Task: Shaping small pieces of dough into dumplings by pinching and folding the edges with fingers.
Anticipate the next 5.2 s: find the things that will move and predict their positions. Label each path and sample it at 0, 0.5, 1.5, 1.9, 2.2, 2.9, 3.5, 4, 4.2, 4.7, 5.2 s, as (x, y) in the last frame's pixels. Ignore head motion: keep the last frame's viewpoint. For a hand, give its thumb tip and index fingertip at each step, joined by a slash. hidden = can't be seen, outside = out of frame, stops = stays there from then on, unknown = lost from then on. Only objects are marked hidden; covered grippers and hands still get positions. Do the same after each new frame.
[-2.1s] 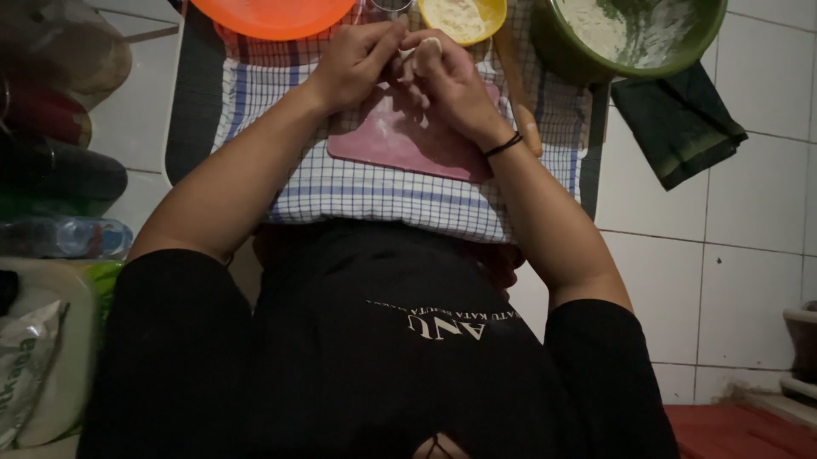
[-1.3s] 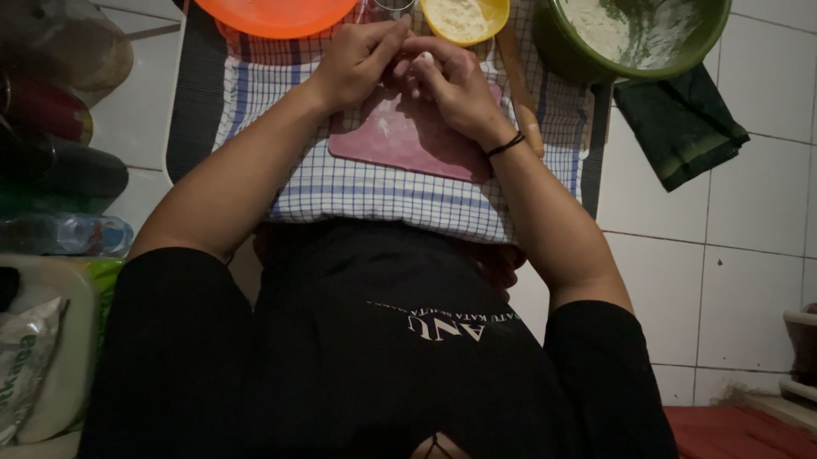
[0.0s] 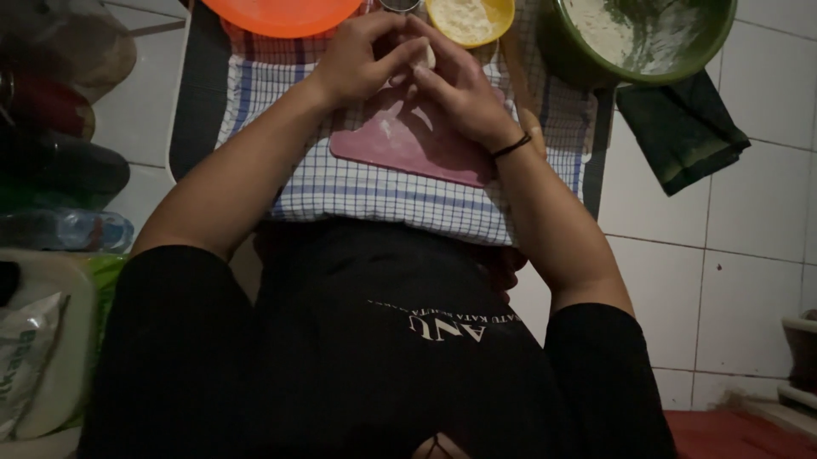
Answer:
small piece of white dough: (426, 56) (418, 61) (413, 73) (413, 68) (425, 59) (414, 81) (420, 61) stops
left hand: (420, 49)/(421, 37) (409, 39)/(418, 37) (402, 30)/(417, 32) (402, 29)/(418, 35) (401, 30)/(419, 34) (405, 31)/(419, 40) (405, 30)/(410, 51) (402, 27)/(419, 40) stops
right hand: (414, 77)/(409, 20) (419, 62)/(403, 37) (417, 70)/(402, 44) (408, 77)/(400, 57) (416, 64)/(403, 52) (412, 71)/(400, 80) (408, 77)/(403, 39) (431, 47)/(397, 59) (411, 66)/(393, 63) (408, 80)/(393, 71) (410, 67)/(397, 71)

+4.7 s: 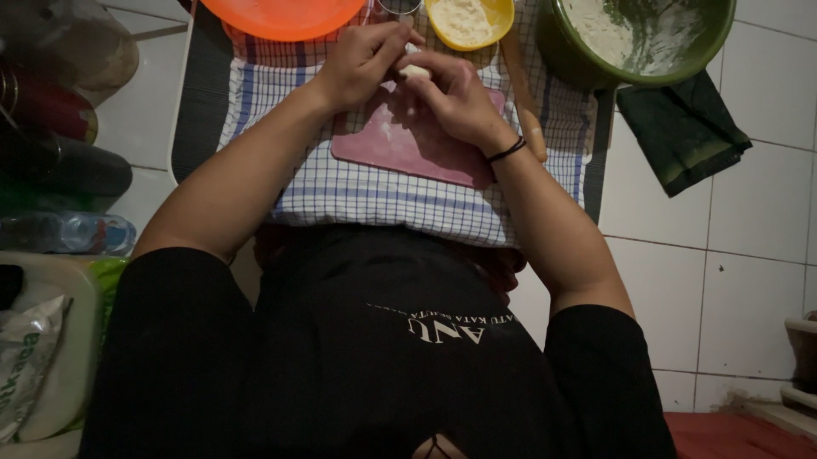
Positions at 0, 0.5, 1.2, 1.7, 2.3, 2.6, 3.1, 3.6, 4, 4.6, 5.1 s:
small piece of white dough: (415, 71) (417, 66) (416, 63) (427, 54) (419, 59) (421, 66) (420, 55) (415, 60) (417, 57) (423, 62) (428, 49)
left hand: (405, 34)/(420, 48) (408, 34)/(423, 49) (405, 36)/(421, 49) (405, 33)/(413, 55) (402, 33)/(414, 58) (404, 35)/(420, 53) (403, 41)/(417, 36) (414, 63)/(415, 57) (417, 51)/(415, 48) (415, 55)/(417, 52) (413, 44)/(415, 48)
right hand: (411, 83)/(395, 73) (413, 70)/(400, 73) (407, 77)/(405, 61) (415, 70)/(409, 36) (415, 71)/(405, 36) (413, 67)/(402, 69) (413, 74)/(420, 17) (410, 84)/(416, 18) (411, 72)/(413, 30) (414, 72)/(421, 72) (424, 62)/(418, 61)

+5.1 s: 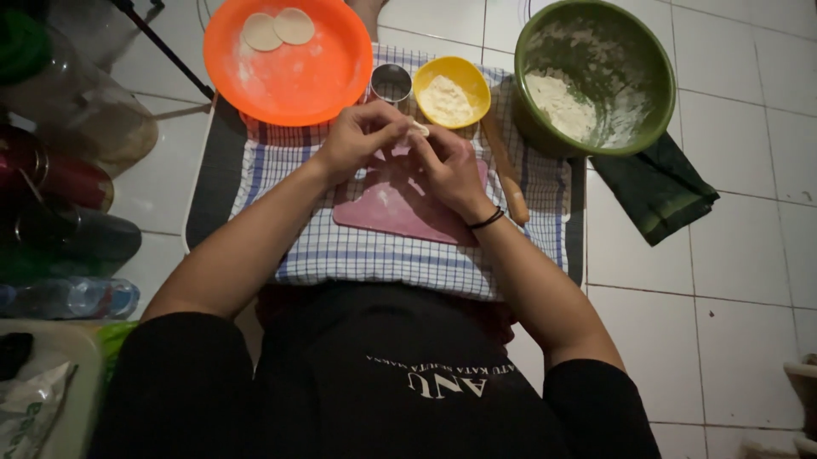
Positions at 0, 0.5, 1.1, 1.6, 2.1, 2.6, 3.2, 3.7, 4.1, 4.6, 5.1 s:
small piece of white dough: (417, 130) (412, 148) (414, 131) (414, 138) (410, 136) (410, 133) (411, 129) (414, 137) (417, 135) (415, 141) (408, 151)
right hand: (414, 141)/(409, 140) (409, 148)/(409, 156) (408, 141)/(405, 156) (405, 150)/(412, 161) (411, 154)/(409, 161) (405, 149)/(402, 154) (399, 152)/(396, 143) (406, 149)/(413, 160) (407, 144)/(405, 155) (404, 151)/(412, 165) (415, 141)/(412, 153)

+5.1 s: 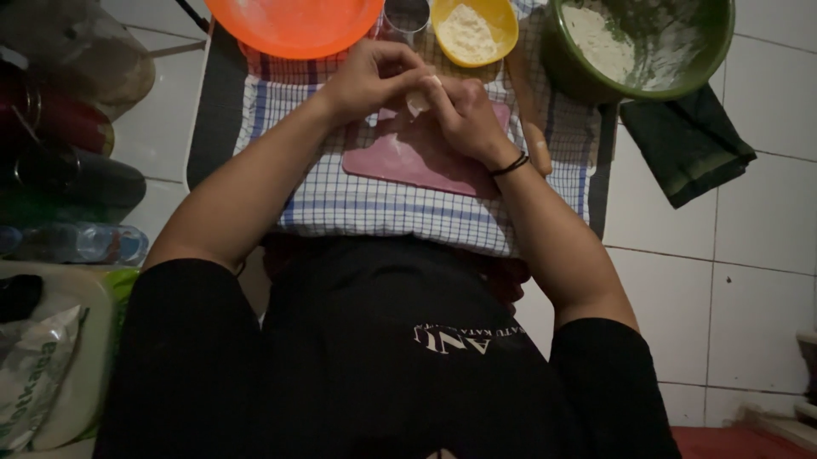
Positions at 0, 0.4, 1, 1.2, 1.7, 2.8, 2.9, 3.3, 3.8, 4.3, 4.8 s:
small piece of white dough: (420, 97) (422, 96) (427, 80) (423, 77) (423, 86) (421, 85) (421, 86) (415, 96) (432, 79) (432, 77) (428, 90)
left hand: (425, 82)/(428, 79) (427, 82)/(425, 94) (432, 84)/(409, 99) (426, 85)/(412, 88) (432, 98)/(421, 106) (425, 111)/(414, 123) (426, 114)/(416, 123) (426, 124)/(411, 126) (419, 78)/(418, 100) (425, 78)/(420, 90) (426, 86)/(422, 98)
right hand: (429, 86)/(424, 100) (431, 86)/(431, 111) (441, 69)/(426, 90) (443, 73)/(445, 104) (427, 85)/(424, 104) (433, 87)/(416, 101) (434, 87)/(429, 109) (427, 91)/(428, 116) (428, 94)/(424, 106) (419, 95)/(424, 114) (420, 89)/(413, 103)

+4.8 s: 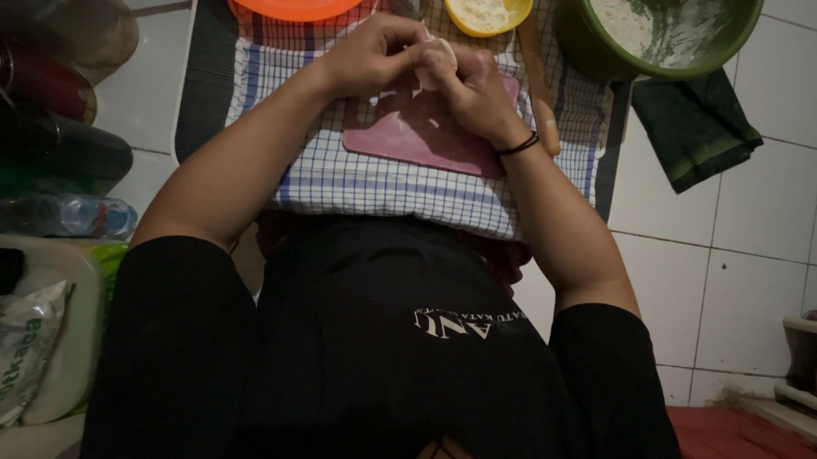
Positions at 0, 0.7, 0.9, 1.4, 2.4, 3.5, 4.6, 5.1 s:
small piece of white dough: (437, 61) (433, 58) (432, 56) (432, 66) (427, 58) (430, 56) (440, 45) (430, 52)
left hand: (435, 56)/(430, 70) (437, 70)/(429, 78) (437, 74)/(428, 79) (434, 53)/(418, 84) (429, 49)/(421, 47) (429, 30)/(430, 42) stops
right hand: (429, 59)/(420, 75) (443, 51)/(445, 87) (445, 49)/(431, 81) (449, 45)/(446, 77) (414, 76)/(420, 89) (426, 61)/(426, 75) (441, 53)/(438, 63) (423, 67)/(428, 82)

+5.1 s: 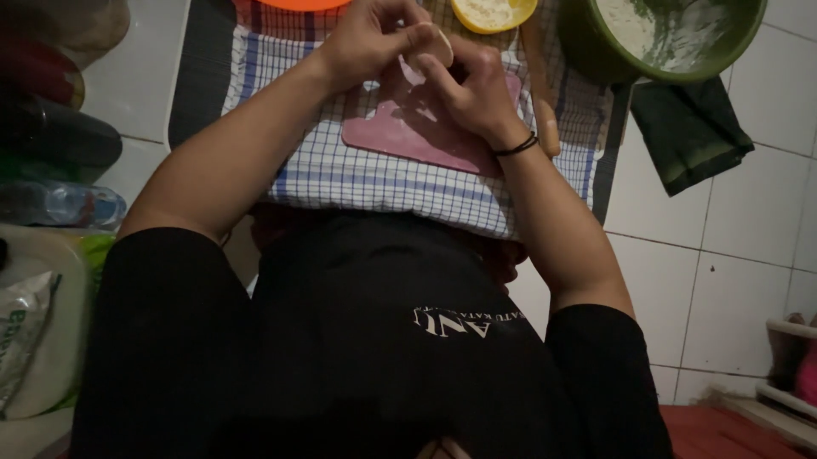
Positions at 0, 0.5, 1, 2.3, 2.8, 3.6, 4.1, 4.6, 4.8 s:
small piece of white dough: (433, 47) (434, 47) (431, 33) (429, 27) (436, 36) (431, 42) stops
right hand: (425, 63)/(429, 78) (422, 67)/(430, 86) (424, 58)/(429, 75) (424, 51)/(434, 79) (421, 56)/(429, 78) (420, 63)/(424, 75) (418, 68)/(417, 67) stops

